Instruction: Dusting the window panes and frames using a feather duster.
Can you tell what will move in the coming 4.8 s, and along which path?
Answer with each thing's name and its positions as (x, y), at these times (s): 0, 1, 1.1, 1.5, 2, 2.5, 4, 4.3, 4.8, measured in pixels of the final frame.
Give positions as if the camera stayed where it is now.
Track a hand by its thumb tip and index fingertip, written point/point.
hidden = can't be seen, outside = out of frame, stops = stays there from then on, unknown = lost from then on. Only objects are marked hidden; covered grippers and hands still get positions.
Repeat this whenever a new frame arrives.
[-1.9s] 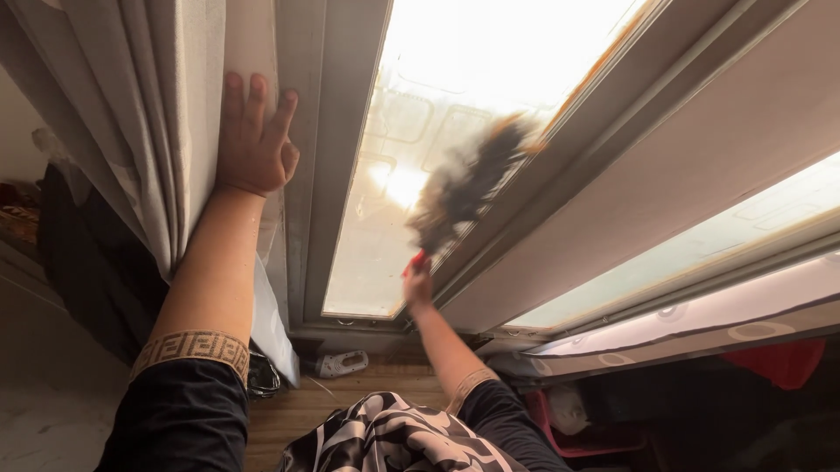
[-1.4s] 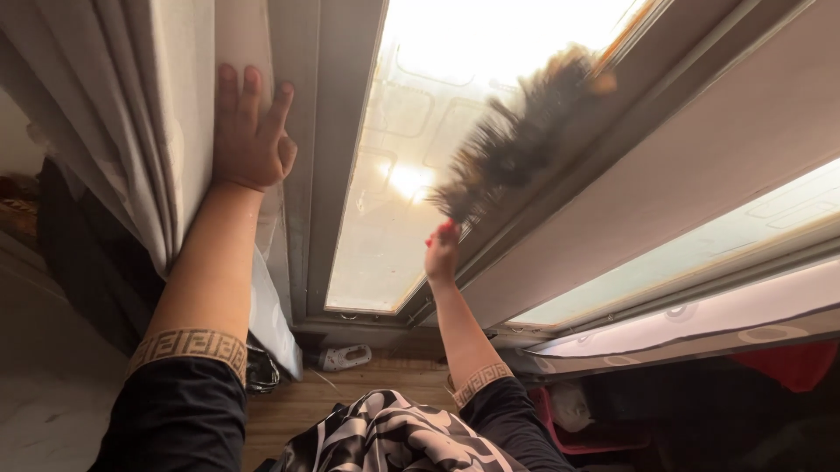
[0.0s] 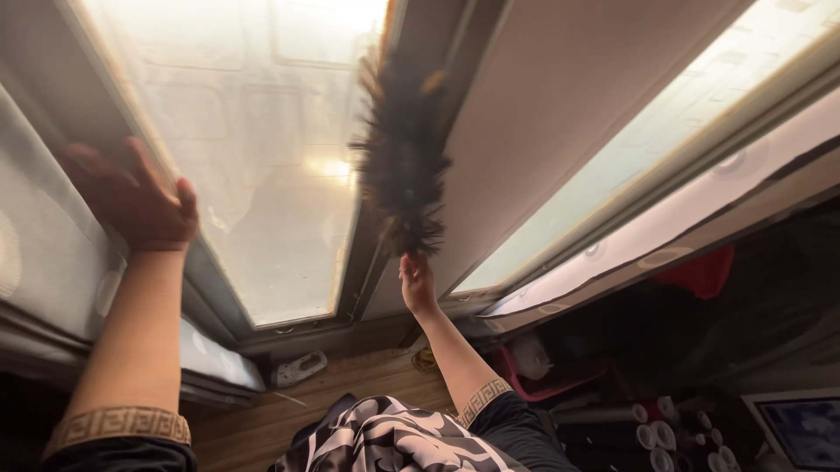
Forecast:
feather duster with red handle: (404, 164) (528, 161) (542, 132) (514, 202) (571, 118) (541, 159) (569, 73) (637, 51) (596, 8)
left hand: (184, 182)/(138, 143) (548, 164)/(574, 135) (550, 161)/(570, 132) (569, 163)/(596, 139) (564, 163)/(584, 133) (502, 177)/(506, 141) (465, 179)/(463, 142) (458, 181)/(452, 144) (458, 183)/(452, 148)
right hand: (403, 257)/(403, 259) (517, 237)/(515, 239) (521, 223)/(521, 219) (504, 261)/(505, 252) (527, 209)/(528, 209) (517, 232)/(515, 234) (539, 187)/(541, 180) (578, 142)/(564, 154) (568, 128)/(567, 123)

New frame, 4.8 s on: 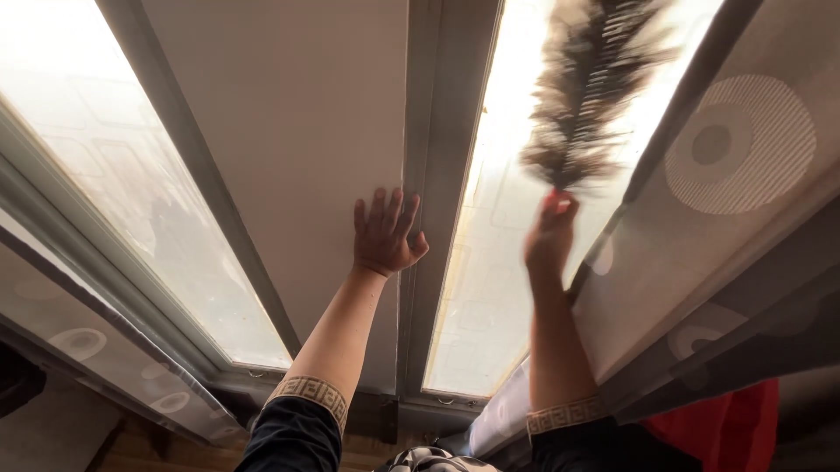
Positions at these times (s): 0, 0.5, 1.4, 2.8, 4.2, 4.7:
feather duster with red handle: (587, 89) (506, 169) (466, 242) (468, 313) (534, 353) (482, 330)
right hand: (549, 203)/(556, 200) (491, 273)/(500, 265) (467, 310)/(473, 295) (459, 343)/(459, 335) (496, 371)/(493, 384) (472, 370)/(471, 364)

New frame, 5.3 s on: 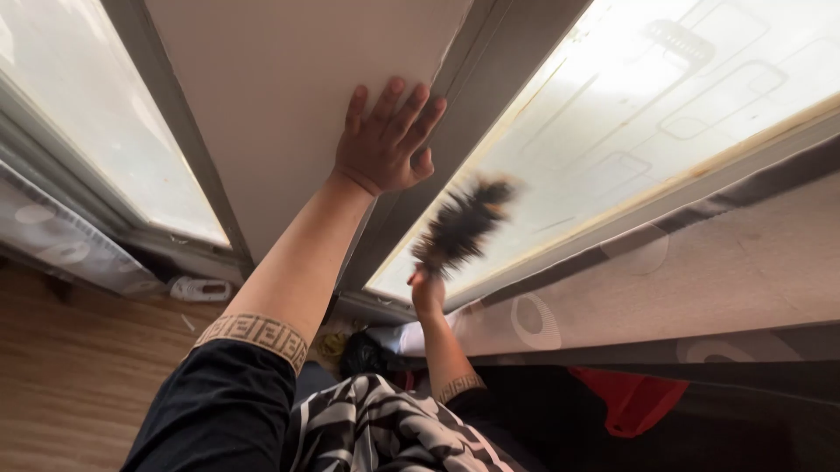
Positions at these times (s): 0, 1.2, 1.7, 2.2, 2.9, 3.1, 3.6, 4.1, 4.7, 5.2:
feather duster with red handle: (459, 228) (475, 241) (480, 203) (249, 120) outside (116, 15) (151, 16) (227, 46) (209, 49) outside
gray curtain with circle pattern: (59, 233) (59, 233) (59, 233) (59, 233) (59, 233) (59, 233) outside outside outside outside
left hand: (424, 146)/(441, 98) (436, 151)/(450, 106) (378, 199)/(385, 160) (93, 199)/(6, 146) outside (9, 101)/outside (26, 93)/outside (28, 77)/outside (19, 66)/outside (16, 61)/outside
right hand: (420, 264)/(411, 276) (425, 275)/(415, 278) (418, 262)/(407, 277) (288, 255)/(296, 230) (209, 157)/(223, 131) (198, 160)/(206, 138) (217, 161)/(216, 155) (221, 182)/(222, 175) (210, 181)/(211, 174) (198, 135)/(212, 120)

